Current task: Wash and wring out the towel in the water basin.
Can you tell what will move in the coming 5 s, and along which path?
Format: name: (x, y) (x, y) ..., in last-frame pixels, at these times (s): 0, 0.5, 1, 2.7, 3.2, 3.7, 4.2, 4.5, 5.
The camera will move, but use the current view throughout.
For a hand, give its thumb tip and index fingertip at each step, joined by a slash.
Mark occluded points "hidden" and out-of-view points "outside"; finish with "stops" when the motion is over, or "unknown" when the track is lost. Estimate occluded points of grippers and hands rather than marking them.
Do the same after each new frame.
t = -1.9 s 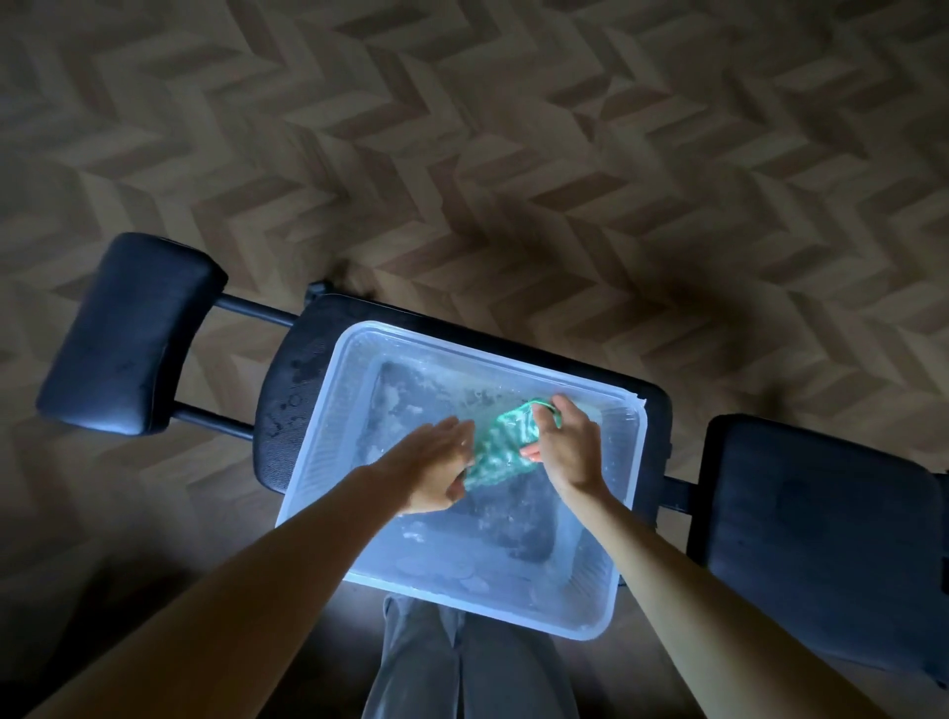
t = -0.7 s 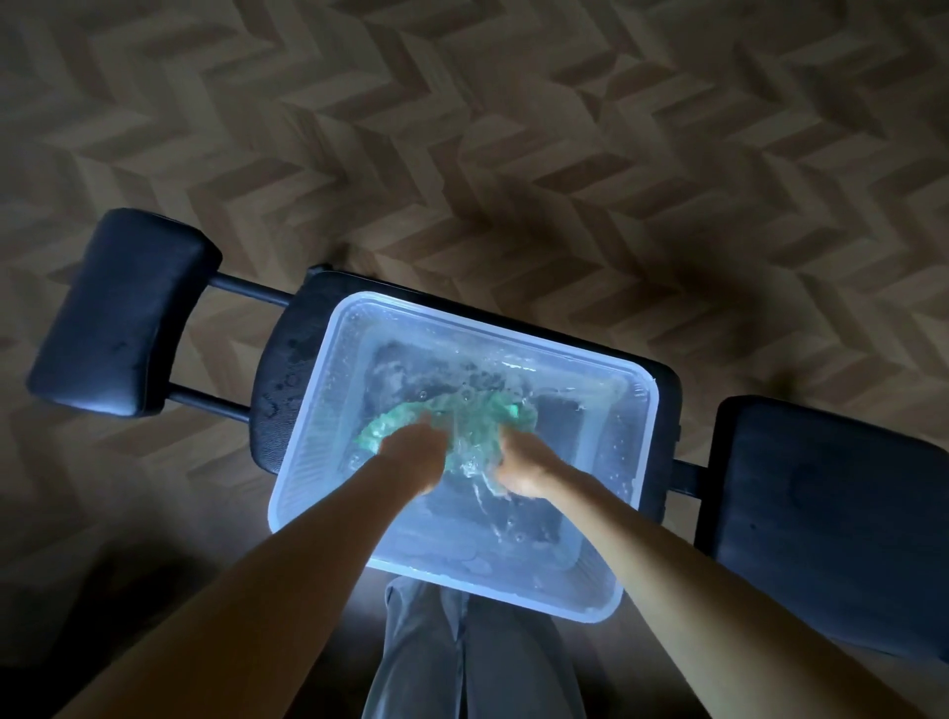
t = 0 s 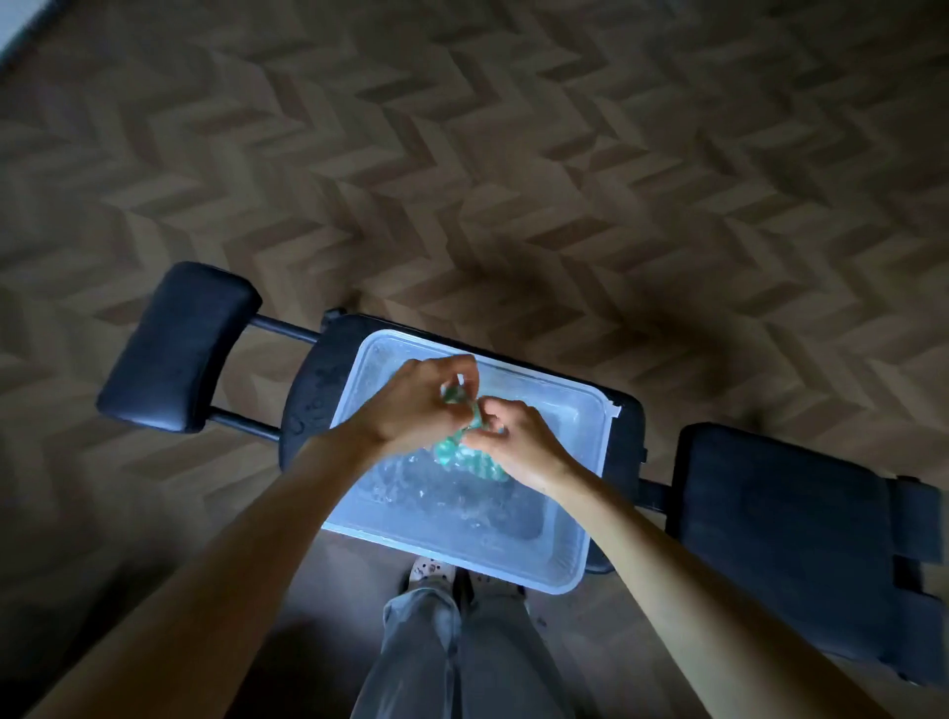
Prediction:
green and white striped towel: (467, 446) (479, 429) (486, 413) (475, 440) (471, 441) (468, 441) (464, 442) (375, 376) hidden
left hand: (467, 408)/(474, 400) (460, 461)/(459, 436) (475, 409)/(488, 408) (454, 386)/(453, 391) (448, 412)/(452, 422) (443, 419)/(457, 428) (448, 414)/(453, 416) (354, 343)/(340, 349) unknown
right hand: (457, 436)/(468, 432) (499, 419)/(496, 415) (455, 472)/(439, 433) (471, 378)/(427, 418) (459, 421)/(454, 424) (456, 420)/(449, 423) (469, 416)/(458, 415) (344, 354)/(328, 330) unknown

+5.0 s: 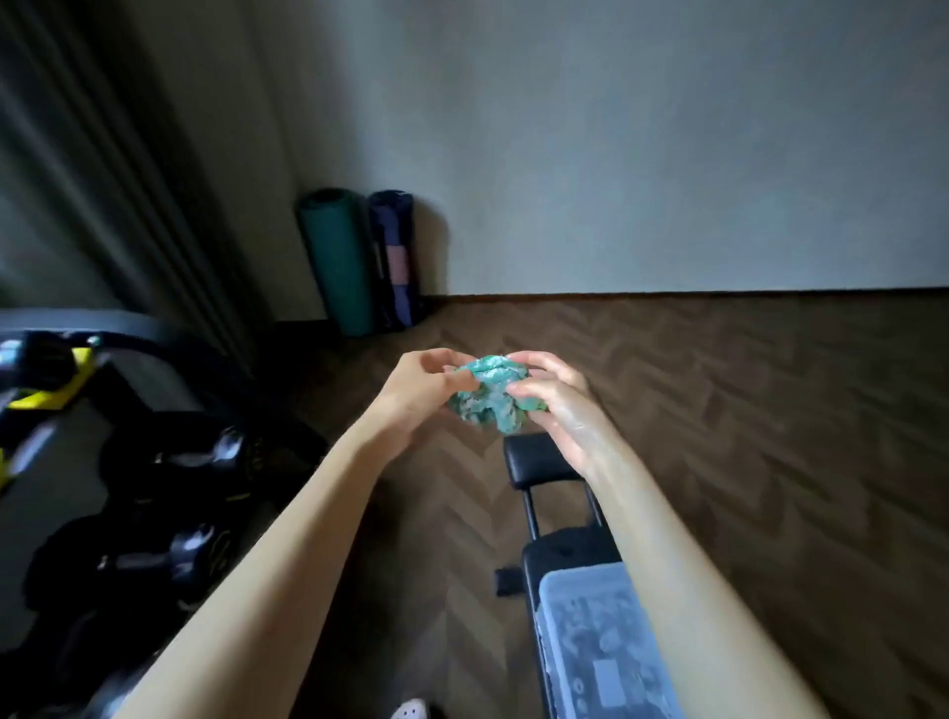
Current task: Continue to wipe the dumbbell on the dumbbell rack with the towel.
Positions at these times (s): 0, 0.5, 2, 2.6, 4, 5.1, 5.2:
green and white striped towel: (494, 391) outside outside outside outside outside outside
left hand: (475, 390)/(484, 376) outside outside outside outside outside outside
right hand: (511, 394)/(504, 367) outside outside outside outside outside outside

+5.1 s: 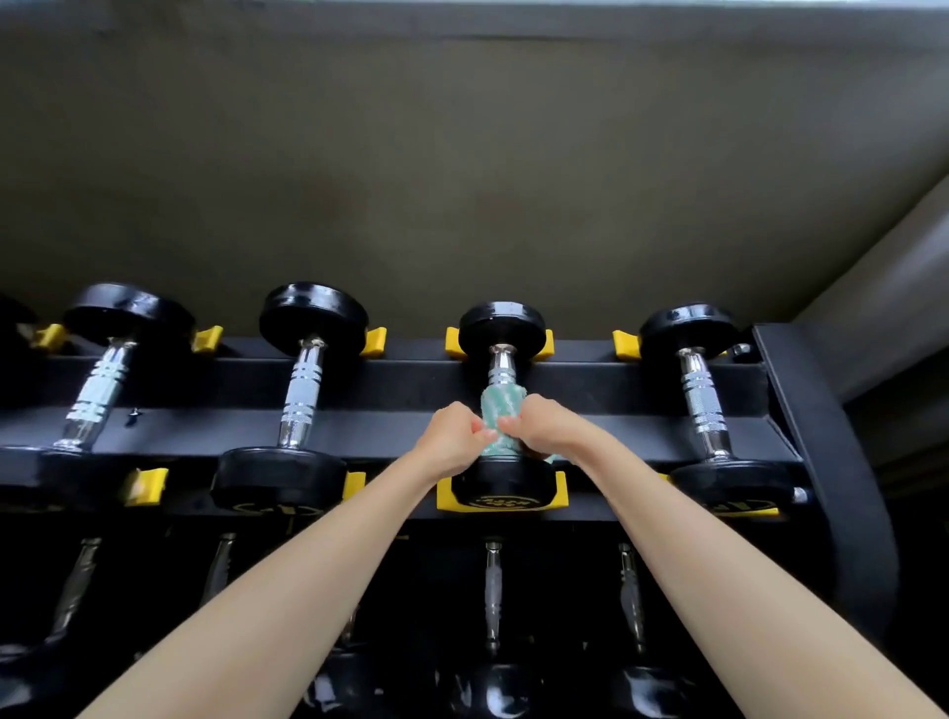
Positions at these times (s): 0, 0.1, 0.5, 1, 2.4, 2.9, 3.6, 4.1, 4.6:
green and white striped towel: (503, 415) (501, 418) (469, 448) (291, 347) (243, 428) (186, 384) outside (9, 486) (39, 472)
left hand: (493, 430)/(469, 441) (490, 440)/(462, 442) (452, 424)/(422, 420) (269, 304)/(256, 302) (239, 399)/(177, 417) (103, 370)/(121, 350) outside outside/(10, 473) (93, 461)/(99, 459)
right hand: (497, 419)/(510, 435) (497, 435)/(505, 449) (483, 420)/(506, 415) (347, 320)/(348, 339) (272, 418)/(256, 444) (158, 413)/(214, 359) (27, 436)/(53, 459) (27, 444)/(9, 443) (109, 455)/(76, 465)

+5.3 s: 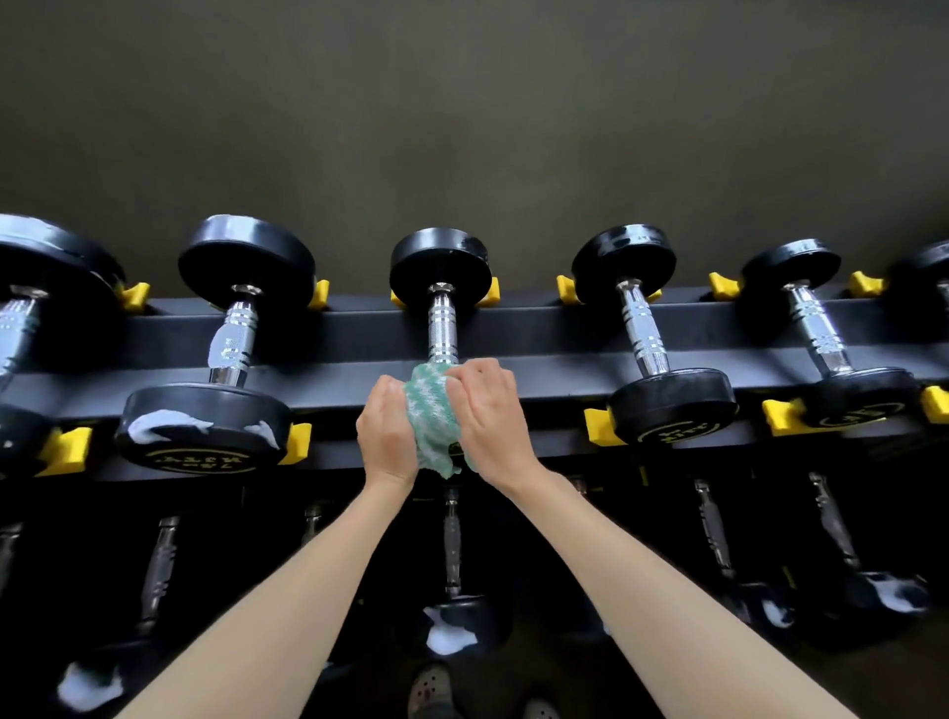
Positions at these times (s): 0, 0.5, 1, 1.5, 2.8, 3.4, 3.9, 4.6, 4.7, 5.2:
green and white striped towel: (433, 415) (461, 416) (459, 308) (450, 333) (462, 359) (478, 358) (451, 283) (467, 274) (463, 282) (454, 277)
left hand: (397, 385)/(406, 413) (432, 382)/(440, 400) (433, 265)/(409, 259) (446, 287)/(443, 312) (425, 388)/(445, 389) (445, 300)/(449, 313) (399, 189)/(385, 217) (453, 217)/(442, 269) (475, 238)/(457, 258) (490, 252)/(471, 271)
right hand: (455, 374)/(440, 392) (483, 367)/(475, 385) (494, 263)/(490, 272) (448, 297)/(456, 330) (501, 379)/(508, 386) (510, 310)/(534, 338) (477, 241)/(504, 272) (511, 251)/(491, 241) (530, 254)/(497, 255) (546, 258)/(495, 268)

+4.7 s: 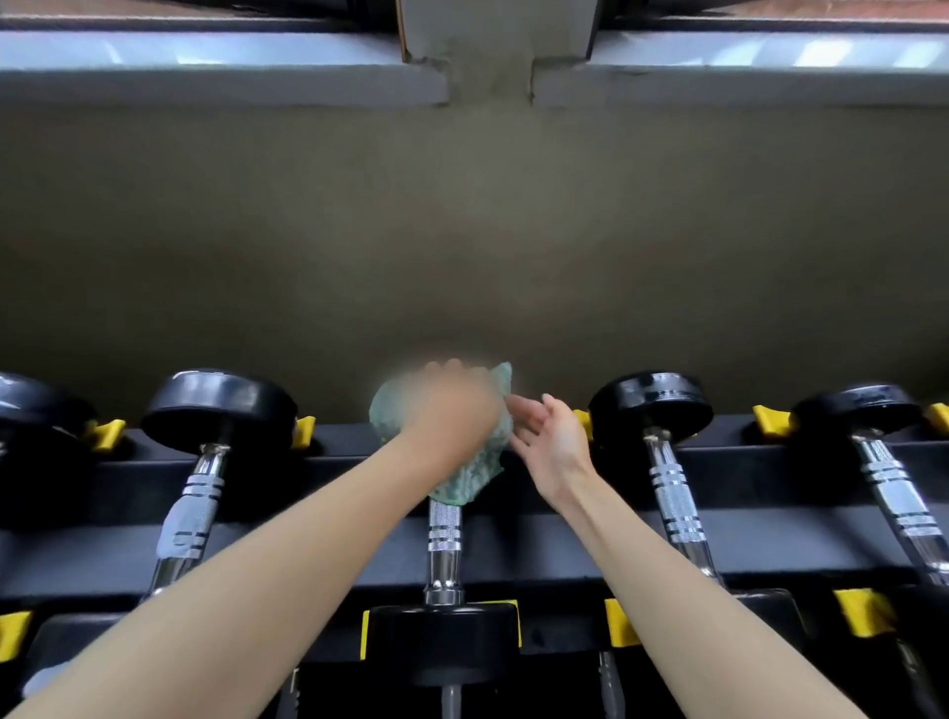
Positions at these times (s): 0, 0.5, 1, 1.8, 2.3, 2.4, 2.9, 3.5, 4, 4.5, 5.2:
green and white striped towel: (460, 437) (449, 429) (427, 427) (460, 437) (295, 519) (240, 543) outside outside (325, 684) (230, 703) (158, 683)
left hand: (473, 390)/(454, 405) (491, 403)/(471, 419) (397, 393)/(401, 401) (416, 413)/(415, 449) (267, 447)/(260, 449) (194, 471)/(196, 471) (140, 667)/(171, 670) (264, 506)/(288, 509) (223, 497)/(250, 455) (88, 587)/(34, 644) (57, 581)/(94, 601)
right hand: (538, 399)/(501, 398) (557, 404)/(499, 409) (425, 367)/(404, 365) (475, 416)/(509, 448) (375, 471)/(386, 498) (338, 478)/(342, 501) (324, 677)/(250, 697) outside/(266, 713) (366, 628)/(310, 644) (255, 657)/(210, 632) (144, 689)/(163, 623)

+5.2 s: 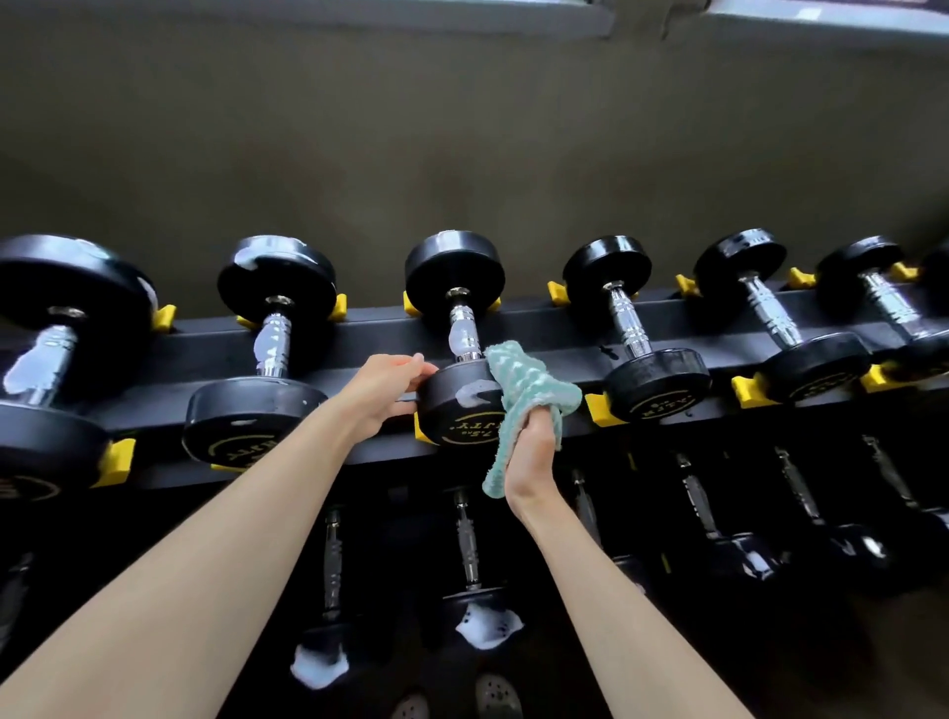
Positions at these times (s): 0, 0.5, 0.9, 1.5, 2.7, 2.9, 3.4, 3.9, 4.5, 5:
green and white striped towel: (525, 397) (494, 390) (489, 392) (519, 493) (586, 328) (585, 317) (576, 303) (559, 300) (506, 313) (484, 235)
left hand: (421, 357)/(440, 373) (395, 364)/(421, 373) (390, 381)/(410, 388) (400, 367)/(427, 381) (526, 236)/(526, 259) (530, 256)/(533, 278) (531, 279)/(547, 277) (535, 266)/(568, 269) (388, 280)/(414, 267) (391, 282)/(414, 266)
right hand: (529, 392)/(508, 371) (476, 372)/(462, 404) (475, 376)/(457, 411) (605, 409)/(539, 423) (663, 265)/(627, 262) (654, 262)/(616, 265) (610, 267)/(597, 257) (581, 271)/(560, 276) (507, 275)/(490, 278) (491, 223)/(472, 218)

